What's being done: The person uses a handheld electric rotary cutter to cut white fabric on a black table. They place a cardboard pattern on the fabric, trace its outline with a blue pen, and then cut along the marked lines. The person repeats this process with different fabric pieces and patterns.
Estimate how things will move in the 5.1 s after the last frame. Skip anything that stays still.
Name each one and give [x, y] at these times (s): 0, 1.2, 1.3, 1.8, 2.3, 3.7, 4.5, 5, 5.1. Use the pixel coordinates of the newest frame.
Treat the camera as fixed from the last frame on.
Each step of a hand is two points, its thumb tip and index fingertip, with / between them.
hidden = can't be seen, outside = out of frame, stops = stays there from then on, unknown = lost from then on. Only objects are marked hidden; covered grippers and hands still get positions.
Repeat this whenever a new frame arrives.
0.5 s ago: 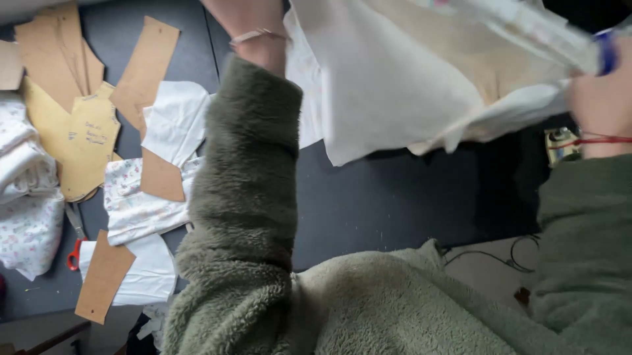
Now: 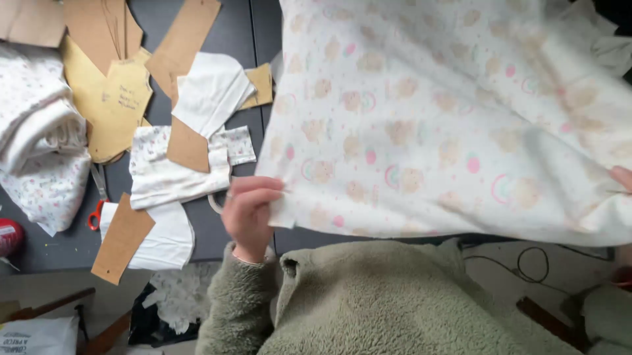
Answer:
white fabric with pastel bear and rainbow print: [444, 123] [400, 184] [399, 183] [398, 162] [375, 154] [362, 158] stops
yellow rectangular cardboard pattern: [252, 87] hidden hidden hidden hidden [244, 105] [358, 185] [350, 197] [351, 196]
blue pen: hidden [476, 267] [489, 255] [523, 200] [409, 188] [403, 195] [424, 190] [400, 201] [400, 201]
left hand: [274, 190]/[273, 192] [316, 242]/[313, 239] [316, 235]/[315, 233] [325, 177]/[324, 174] [362, 203]/[371, 185] [237, 109]/[235, 108] [337, 206]/[337, 195] [363, 242]/[365, 202] [362, 243]/[364, 202]
right hand: [583, 220]/[577, 196] [487, 268]/[467, 255] [491, 259]/[476, 248] [493, 207]/[503, 203] [396, 185]/[400, 191] [390, 191]/[390, 192] [396, 192]/[401, 187] [380, 202]/[385, 200] [380, 201]/[385, 200]

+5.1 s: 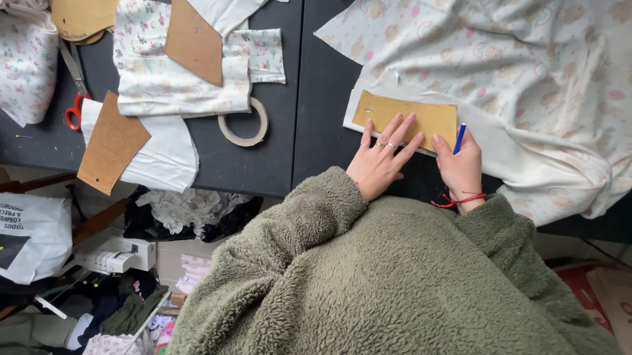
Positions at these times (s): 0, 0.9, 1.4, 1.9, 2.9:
blue pen: [459, 140] [493, 137] [478, 143] [494, 142] [454, 127]
left hand: [399, 178]/[423, 134] [393, 181]/[420, 137] [410, 175]/[437, 135] [408, 178]/[438, 135] [398, 177]/[422, 133]
right hand: [435, 135]/[440, 134] [474, 130]/[474, 131] [469, 137]/[474, 127] [483, 131]/[483, 129] [438, 127]/[439, 117]

